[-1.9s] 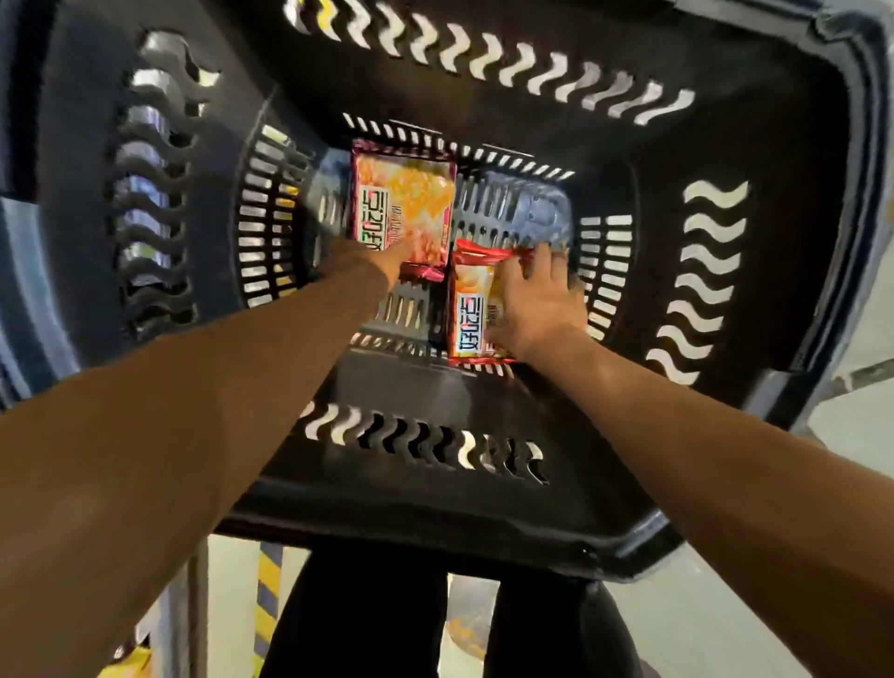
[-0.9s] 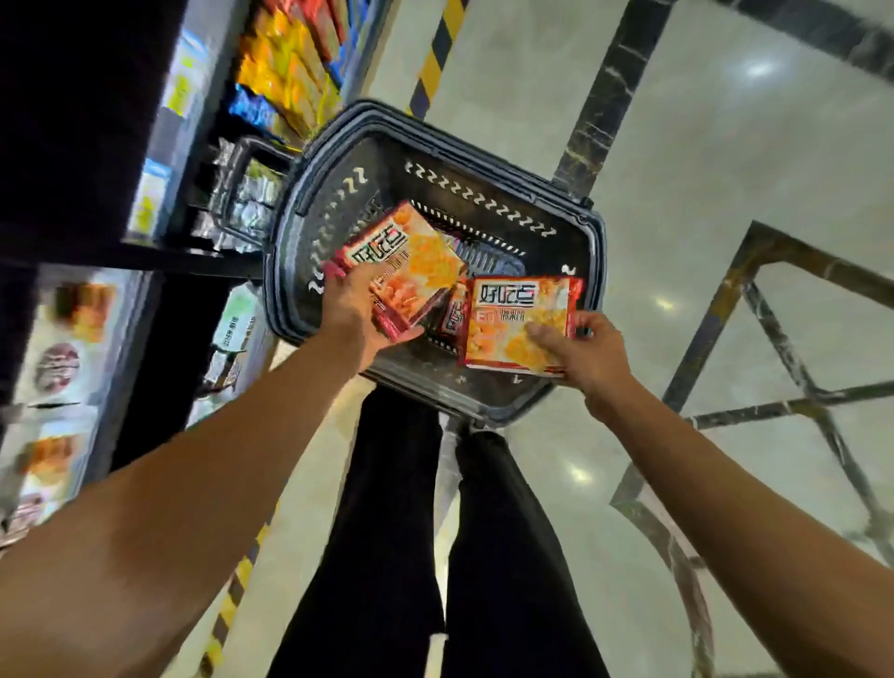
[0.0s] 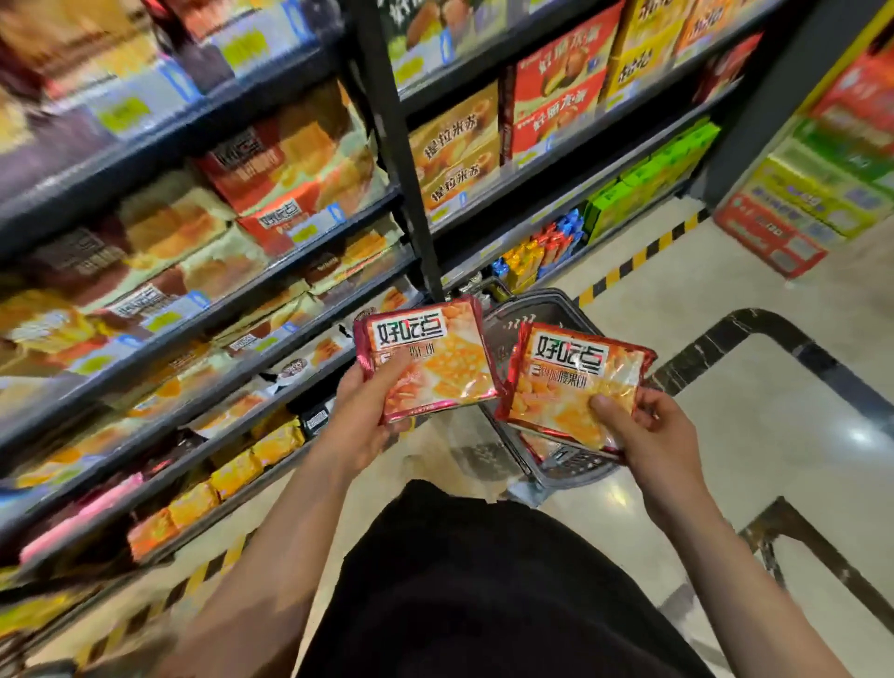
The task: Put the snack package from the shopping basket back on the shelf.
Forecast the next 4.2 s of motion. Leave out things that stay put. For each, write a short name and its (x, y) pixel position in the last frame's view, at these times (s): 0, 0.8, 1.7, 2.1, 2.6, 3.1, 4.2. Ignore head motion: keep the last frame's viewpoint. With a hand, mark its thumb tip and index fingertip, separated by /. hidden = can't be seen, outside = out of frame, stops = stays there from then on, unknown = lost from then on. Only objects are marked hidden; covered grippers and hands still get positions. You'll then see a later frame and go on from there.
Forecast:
dark red cracker packet: (429, 359) (72, 243) outside (19, 91) (38, 97) (48, 101) (9, 13)
orange-red cracker packet: (576, 387) (326, 203) outside outside outside outside outside
left hand: (412, 352)/(415, 354) (26, 244)/(23, 235) outside outside outside (2, 80)/outside outside
right hand: (593, 399)/(610, 394) (337, 211)/(368, 201) outside outside outside outside (232, 34)/outside

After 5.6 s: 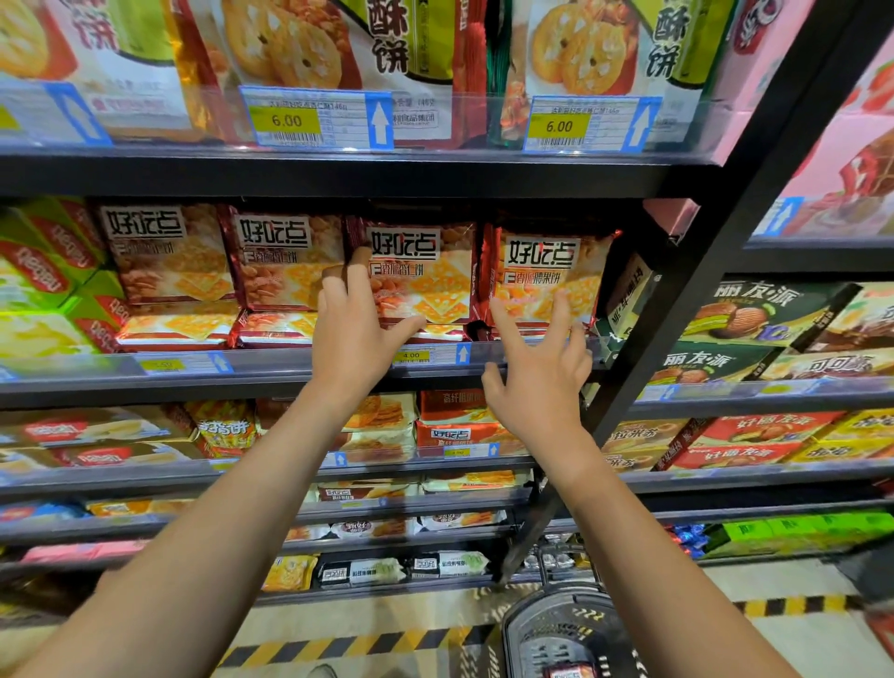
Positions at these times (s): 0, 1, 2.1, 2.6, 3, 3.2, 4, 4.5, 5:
left hand: (421, 314)/(362, 265) (430, 327)/(429, 286) (516, 535)/(521, 488) outside outside outside outside unknown
right hand: (495, 362)/(499, 298) (523, 369)/(529, 306) (552, 576)/(585, 545) outside outside outside outside outside outside

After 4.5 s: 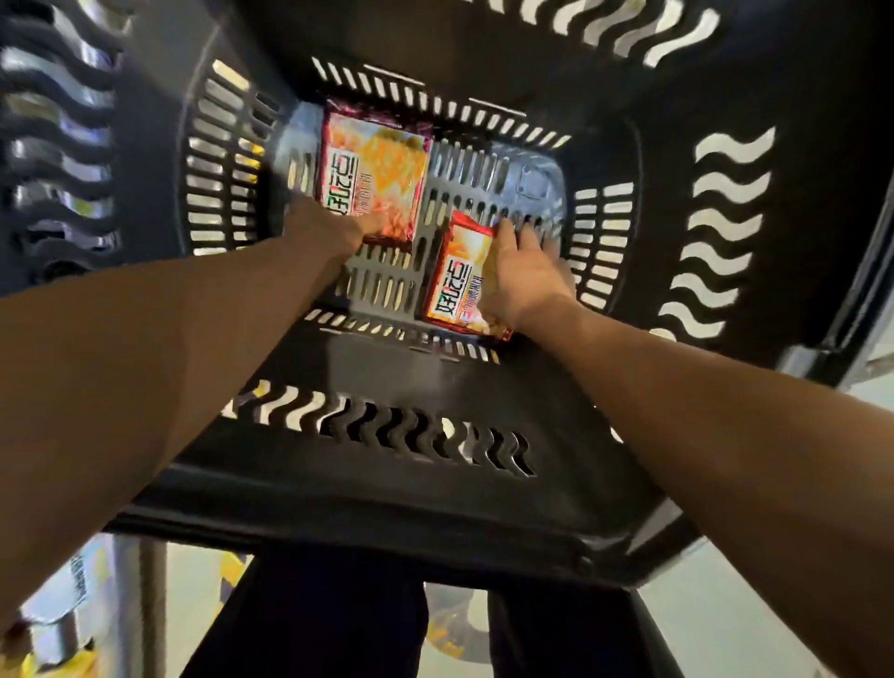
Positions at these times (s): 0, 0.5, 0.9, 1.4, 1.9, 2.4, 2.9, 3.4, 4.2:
dark red cracker packet: (354, 189) (331, 195) (221, 151) hidden hidden hidden hidden hidden hidden
orange-red cracker packet: (471, 280) (496, 282) (692, 244) hidden hidden hidden hidden hidden hidden
right hand: (488, 299)/(512, 220) (512, 299)/(543, 260) (698, 274)/(761, 230) unknown

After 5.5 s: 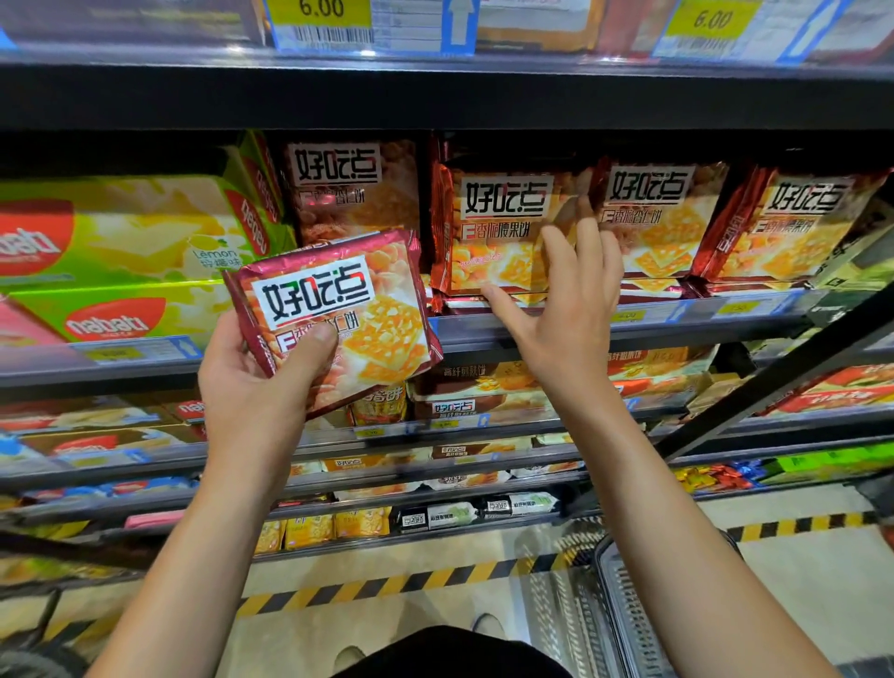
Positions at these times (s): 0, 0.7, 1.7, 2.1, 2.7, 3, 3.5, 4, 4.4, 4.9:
dark red cracker packet: (335, 320) (355, 257) (358, 237) (356, 226) stops
left hand: (324, 326)/(292, 298) (361, 271)/(294, 243) (407, 320)/(383, 274) (430, 315)/(416, 272) (425, 322)/(413, 280) (444, 311)/(453, 258) (472, 308)/(470, 255) (475, 310)/(473, 258) (521, 317)/(509, 250) (534, 311)/(516, 254)
right hand: (493, 279)/(548, 237) (510, 298)/(543, 252) (512, 302)/(548, 251) (481, 297)/(497, 245) (481, 305)/(501, 244) (523, 288)/(551, 235) (527, 281)/(550, 236) (546, 292)/(568, 229) (640, 302)/(679, 245) (648, 303)/(677, 250)

